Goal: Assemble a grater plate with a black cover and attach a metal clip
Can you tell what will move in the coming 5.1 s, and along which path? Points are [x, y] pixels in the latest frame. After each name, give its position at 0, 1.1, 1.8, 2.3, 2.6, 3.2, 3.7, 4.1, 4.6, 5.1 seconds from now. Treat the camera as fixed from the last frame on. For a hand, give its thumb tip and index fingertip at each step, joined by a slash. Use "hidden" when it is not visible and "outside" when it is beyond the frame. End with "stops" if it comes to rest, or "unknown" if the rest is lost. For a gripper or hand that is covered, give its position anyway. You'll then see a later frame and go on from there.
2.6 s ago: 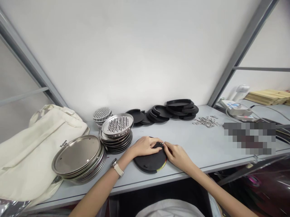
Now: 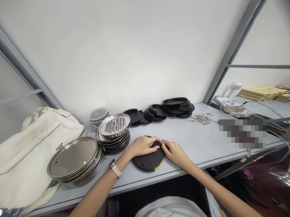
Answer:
left hand: [158, 148]/[160, 143] [158, 148]/[160, 143] [158, 147]/[157, 140] [158, 147]/[154, 147] stops

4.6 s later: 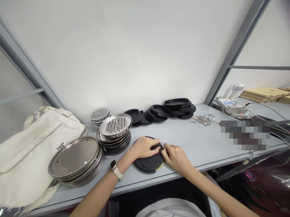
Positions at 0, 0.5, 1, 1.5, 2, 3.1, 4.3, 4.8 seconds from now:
small metal clip: [162, 145] [161, 143] [161, 141] [161, 143] [161, 143] [161, 144] [164, 138] [163, 139]
right hand: [164, 148]/[166, 153] [163, 146]/[164, 150] [164, 144]/[163, 146] [163, 145]/[163, 147] [163, 145]/[163, 148] [163, 147]/[164, 151] [166, 141]/[165, 145] [165, 140]/[168, 147]

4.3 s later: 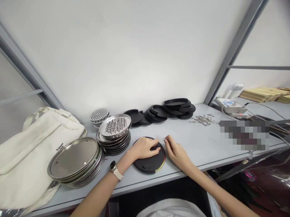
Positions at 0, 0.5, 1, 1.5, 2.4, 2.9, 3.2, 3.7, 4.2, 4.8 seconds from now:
small metal clip: [164, 139] [164, 139] [160, 141] [160, 141] [160, 142] stops
right hand: [166, 142]/[166, 145] [165, 140]/[168, 147] [161, 140]/[166, 147] [160, 141]/[162, 149] [160, 142]/[163, 151] [161, 143]/[162, 151] [161, 144]/[163, 151] stops

